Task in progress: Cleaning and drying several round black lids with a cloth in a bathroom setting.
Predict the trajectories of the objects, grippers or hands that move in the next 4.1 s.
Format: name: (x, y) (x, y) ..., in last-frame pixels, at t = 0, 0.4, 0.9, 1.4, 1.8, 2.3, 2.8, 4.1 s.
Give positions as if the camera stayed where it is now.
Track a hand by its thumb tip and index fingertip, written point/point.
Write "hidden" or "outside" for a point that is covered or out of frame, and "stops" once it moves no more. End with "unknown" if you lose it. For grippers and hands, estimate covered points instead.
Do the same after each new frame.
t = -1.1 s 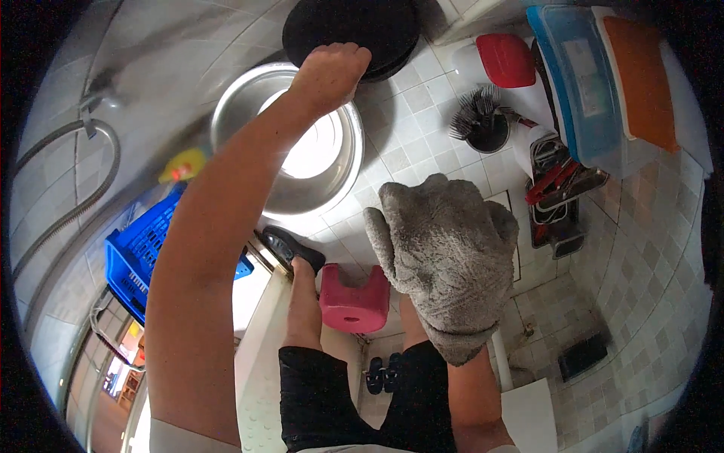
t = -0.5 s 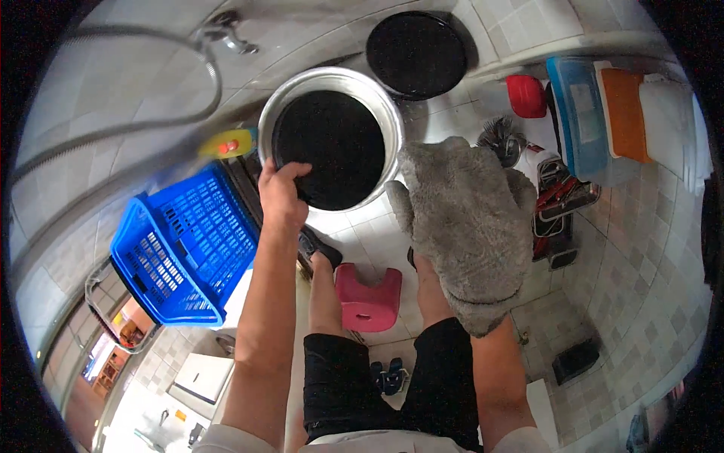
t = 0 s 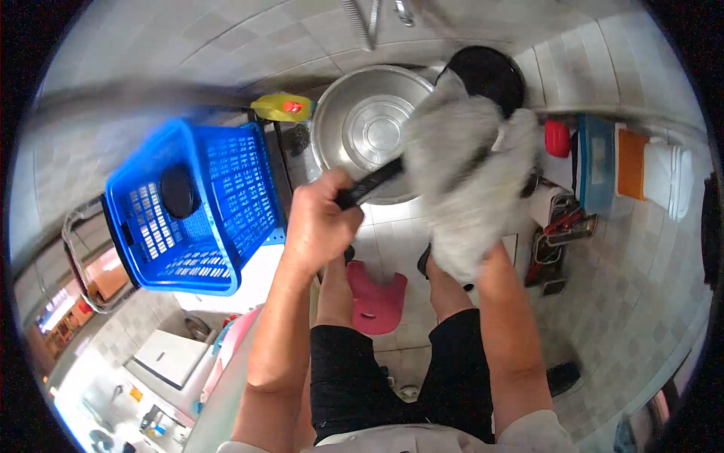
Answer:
round black lid: (390, 172) (312, 224) (307, 211) (305, 192) (300, 220) (255, 183) (277, 220) (298, 198)
gray cloth: (466, 176) (328, 194) (394, 186) (403, 147) (377, 145) (386, 224) (277, 172) (337, 236)
left hand: (352, 207)/(350, 193) (312, 242)/(308, 233) (258, 262)/(254, 224) (250, 220)/(250, 207) (253, 230)/(265, 204) (246, 217)/(242, 202) (304, 232)/(302, 216) (272, 248)/(306, 213)
right hand: (408, 176)/(404, 167) (334, 179)/(355, 158) (377, 169)/(383, 154) (380, 156)/(381, 138) (373, 161)/(371, 122) (404, 194)/(396, 182) (277, 198)/(268, 156) (343, 291)/(330, 268)

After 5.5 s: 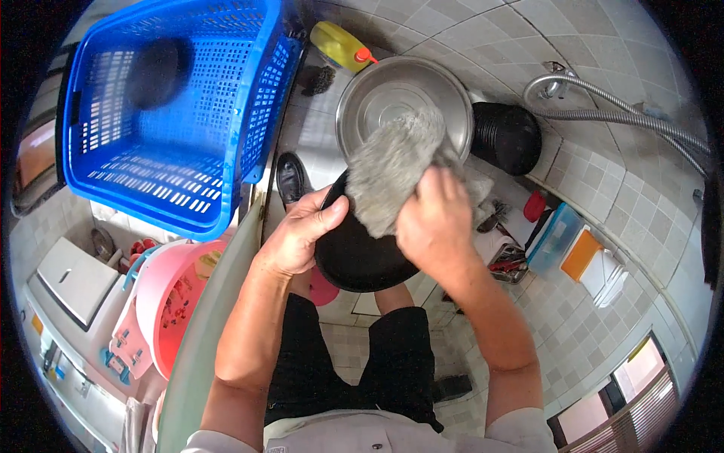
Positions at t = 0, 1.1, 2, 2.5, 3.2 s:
round black lid: (368, 243) (357, 244) (255, 101) (164, 100) (164, 76)
gray cloth: (398, 172) (387, 170) (378, 273) (364, 265) (375, 261)
left hand: (345, 201)/(367, 181) (350, 189)/(367, 181) (169, 160)/(197, 126) (152, 126)/(159, 116) (149, 100)/(159, 95)
right hand: (407, 209)/(416, 209) (381, 211)/(383, 200) (395, 302)/(381, 278) (384, 289)/(374, 269) (399, 282)/(388, 262)

